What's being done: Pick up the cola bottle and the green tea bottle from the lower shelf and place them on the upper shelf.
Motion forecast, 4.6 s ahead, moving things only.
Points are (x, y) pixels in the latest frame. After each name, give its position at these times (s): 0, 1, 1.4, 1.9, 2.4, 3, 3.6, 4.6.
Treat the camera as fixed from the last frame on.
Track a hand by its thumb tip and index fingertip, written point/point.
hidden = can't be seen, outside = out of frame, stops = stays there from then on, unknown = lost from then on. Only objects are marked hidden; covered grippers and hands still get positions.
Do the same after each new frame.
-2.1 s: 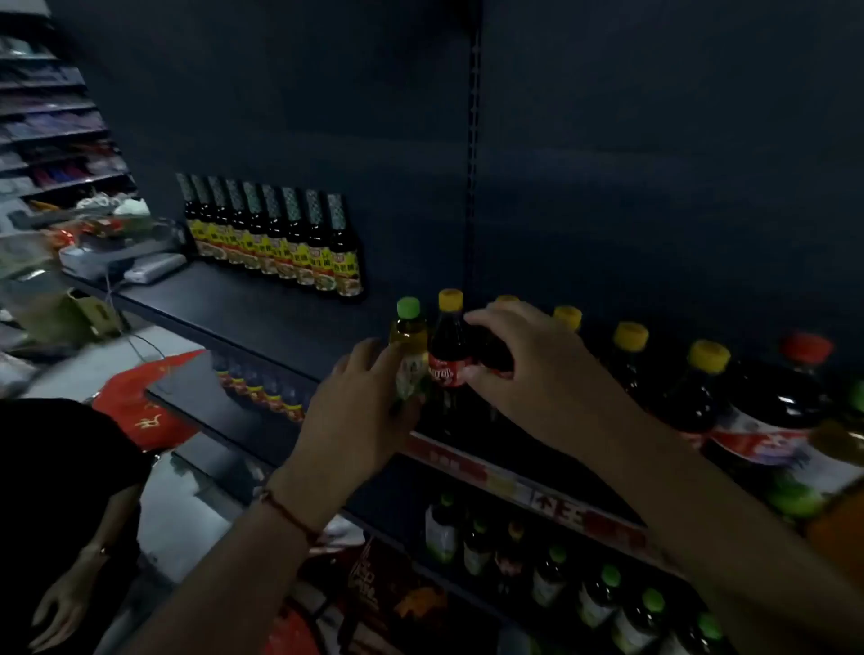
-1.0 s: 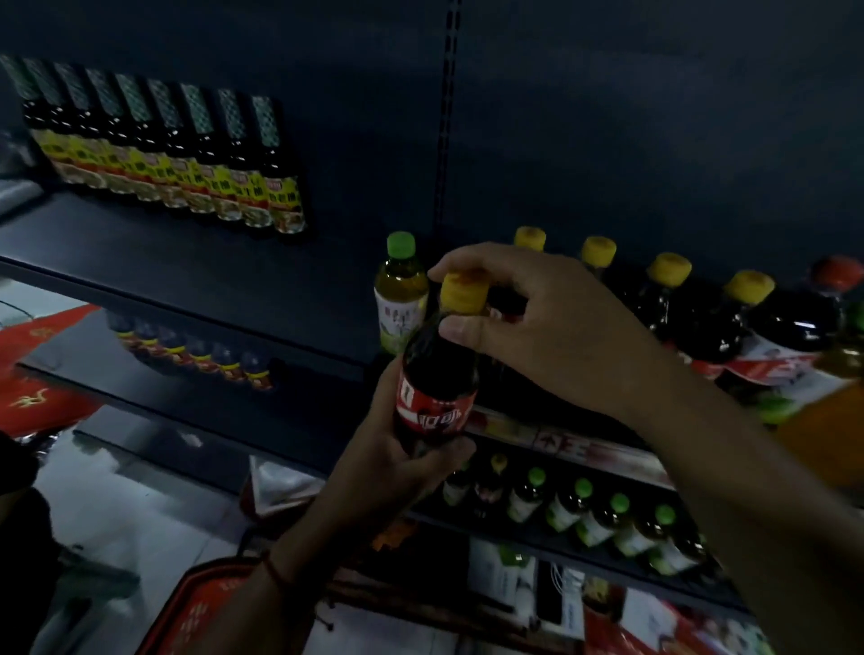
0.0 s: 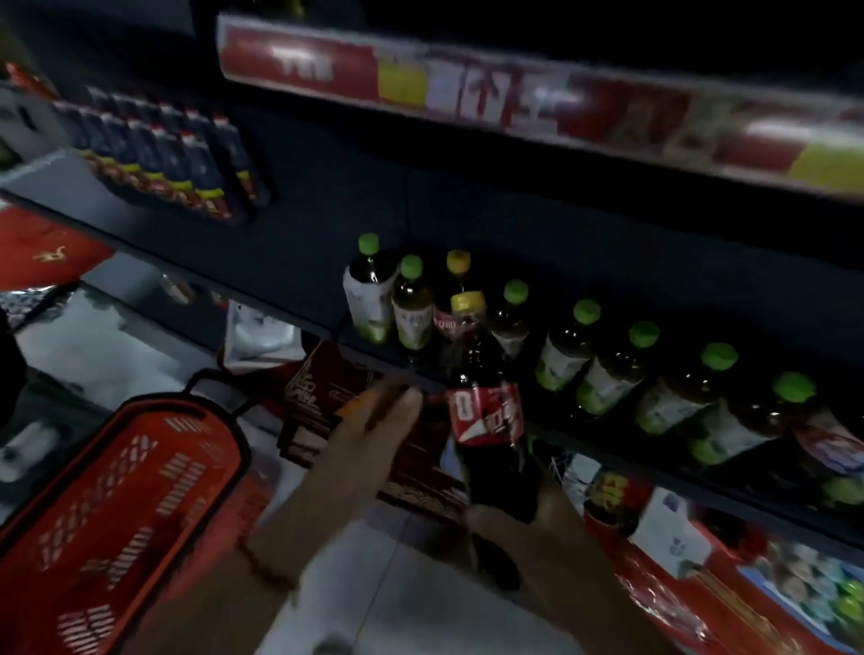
yellow-capped cola bottle: (487, 425) (477, 396) (437, 346) (404, 304) stops
green tea bottle: (413, 308) (377, 449) (331, 486) (331, 453) (333, 452) (388, 528) outside outside
left hand: (441, 412)/(436, 401) (396, 444)/(350, 416) (345, 470)/(304, 468) (348, 446)/(309, 426) (341, 446)/(307, 415) (409, 649)/(245, 492) outside outside
right hand: (455, 525)/(477, 458) (447, 441)/(465, 409) (403, 388)/(434, 360) (389, 341)/(417, 319) (357, 395)/(355, 389) (393, 611)/(426, 536) (227, 85)/outside outside

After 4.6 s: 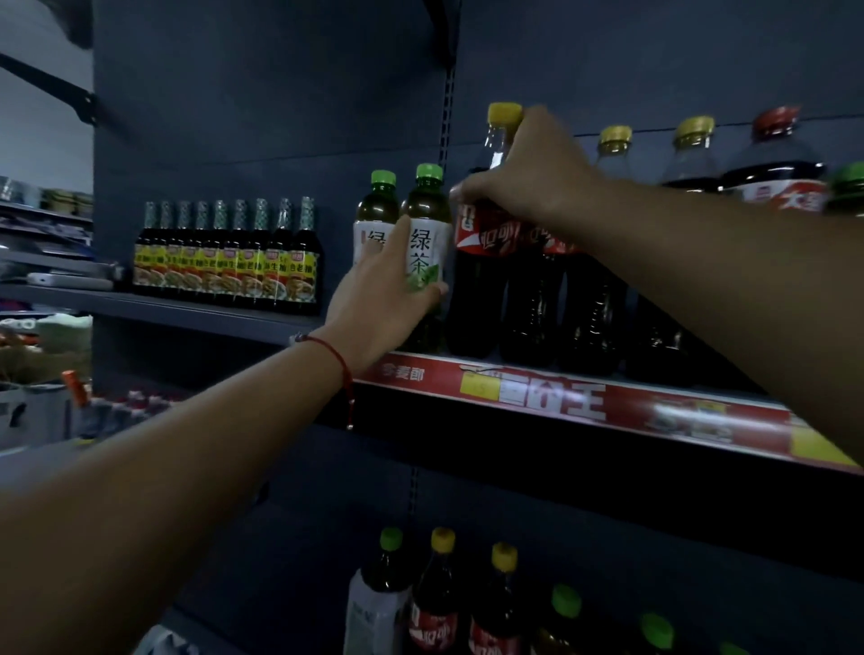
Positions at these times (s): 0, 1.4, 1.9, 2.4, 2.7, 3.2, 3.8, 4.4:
yellow-capped cola bottle: (485, 236) outside outside outside outside outside outside outside
green tea bottle: (560, 625) (560, 625) (560, 625) (560, 625) outside outside outside outside
left hand: (447, 286)/(408, 209) outside outside outside/(560, 580) outside/(559, 591) outside outside outside
right hand: (447, 184)/(501, 146) outside outside outside outside outside outside outside

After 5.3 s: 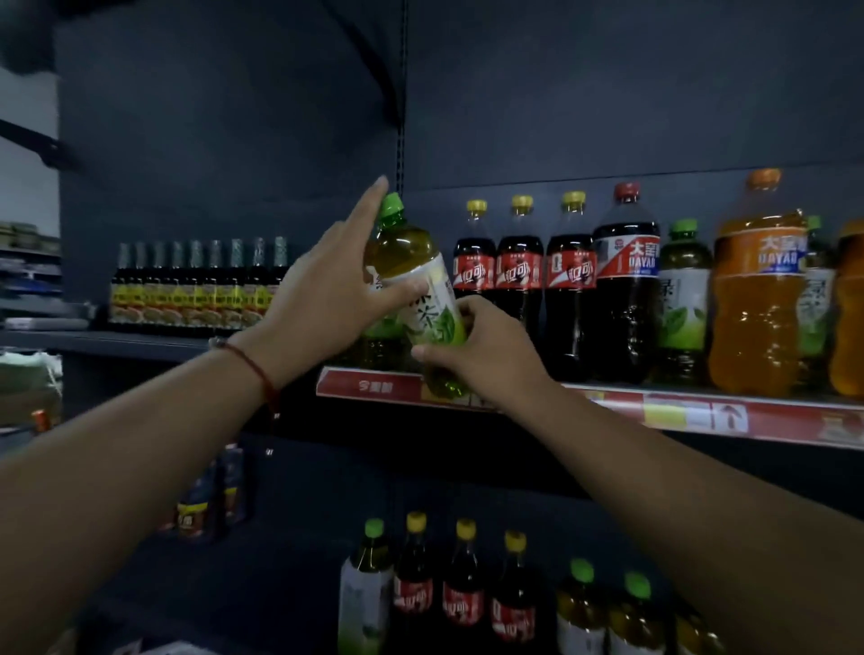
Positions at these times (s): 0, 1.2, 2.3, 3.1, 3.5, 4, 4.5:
yellow-capped cola bottle: (473, 273) (473, 284) (494, 288) (521, 623) outside outside outside
green tea bottle: (416, 294) (427, 296) (435, 307) stops
green tea bottle: (581, 619) (581, 619) (581, 619) (581, 619) (581, 619) (581, 619) (585, 643)
left hand: (429, 280)/(380, 168) (440, 296)/(435, 226) (523, 330)/(488, 264) (518, 582)/(536, 584) unknown
right hand: (409, 352)/(440, 315) (452, 235)/(462, 187) (478, 244)/(487, 204) outside/(542, 623) outside outside outside

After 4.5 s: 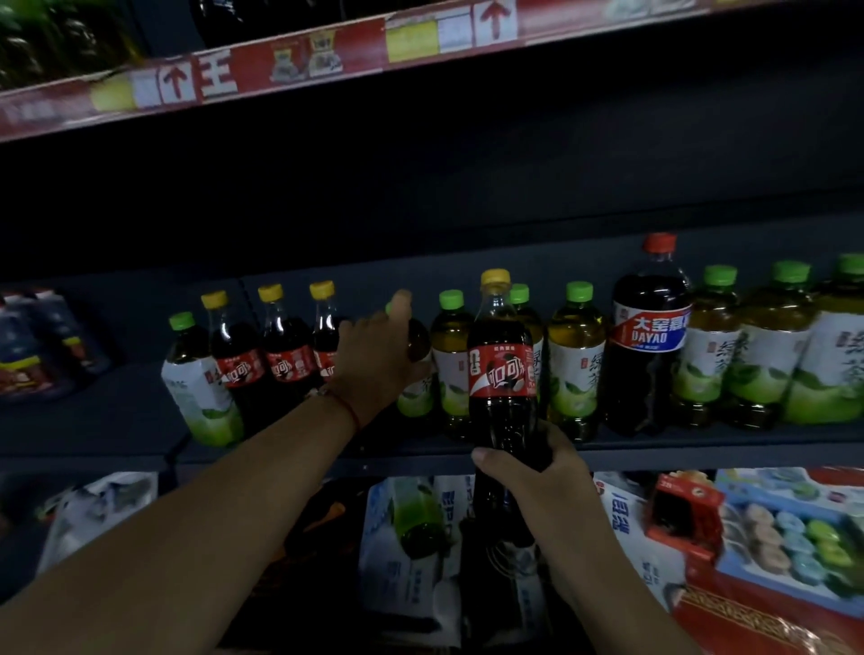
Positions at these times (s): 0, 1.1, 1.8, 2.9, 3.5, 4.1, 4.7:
yellow-capped cola bottle: (502, 385) (393, 368) (401, 355) (391, 331) stops
green tea bottle: (410, 367) (188, 515) (209, 523) outside outside outside outside
left hand: (434, 368)/(405, 295) (227, 487)/(140, 418) (248, 501)/(172, 425) unknown
right hand: (475, 444)/(502, 425) (360, 424)/(393, 385) (380, 406)/(413, 371) outside outside outside outside

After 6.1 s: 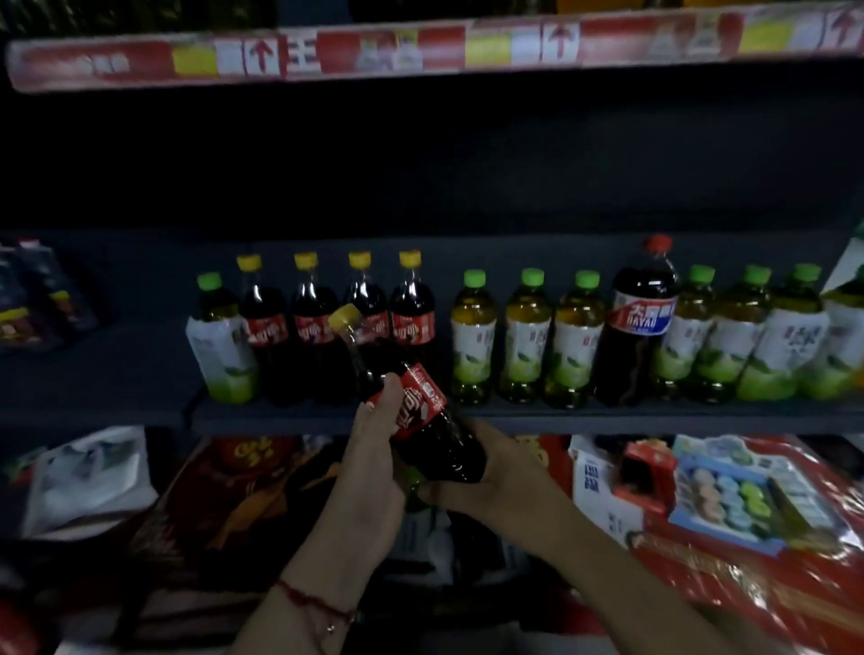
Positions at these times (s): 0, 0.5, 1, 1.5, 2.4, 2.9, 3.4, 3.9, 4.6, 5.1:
yellow-capped cola bottle: (412, 402) (504, 405) (604, 383) (610, 384) (515, 370) (475, 335) (467, 335) (467, 317) stops
green tea bottle: (473, 338) (473, 338) (473, 338) (483, 348) (372, 435) (340, 441) (343, 446) (325, 344) outside outside
left hand: (409, 375)/(424, 377) (483, 365)/(489, 353) (499, 344)/(484, 258) (496, 342)/(474, 273) (389, 421)/(327, 341) (368, 433)/(309, 348) (371, 442)/(309, 353) (345, 356)/(239, 223) outside outside
right hand: (418, 495)/(431, 432) (494, 483)/(500, 457) (560, 424)/(565, 408) (568, 424)/(572, 412) (470, 420)/(487, 392) (443, 378)/(468, 351) (438, 388)/(460, 359) (363, 450)/(365, 371) outside outside

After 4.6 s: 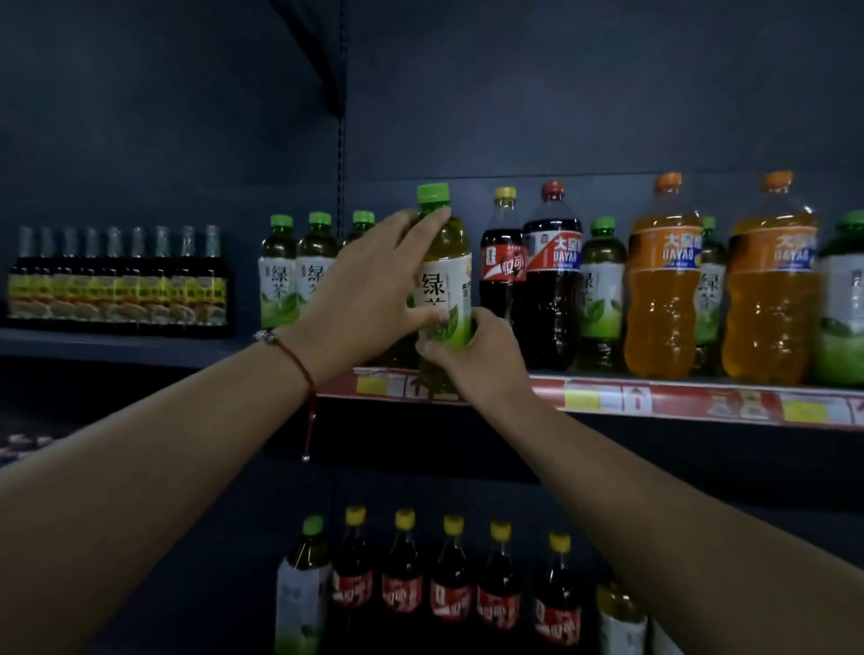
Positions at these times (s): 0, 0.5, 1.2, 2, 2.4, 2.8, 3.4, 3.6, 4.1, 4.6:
yellow-capped cola bottle: (502, 270) (502, 270) (503, 279) (512, 295) (561, 367) (555, 564) outside outside outside outside
left hand: (452, 320)/(444, 204) (459, 303)/(460, 216) (461, 326)/(460, 220) (516, 348)/(486, 263) (626, 447)/(565, 346) outside/(596, 639) outside outside (663, 646)/(633, 546) (657, 652)/(631, 556)
right hand: (412, 348)/(439, 328) (435, 334)/(460, 314) (473, 235)/(501, 189) (511, 254)/(542, 195) (646, 329)/(721, 260) (644, 618)/(669, 528) outside outside outside outside

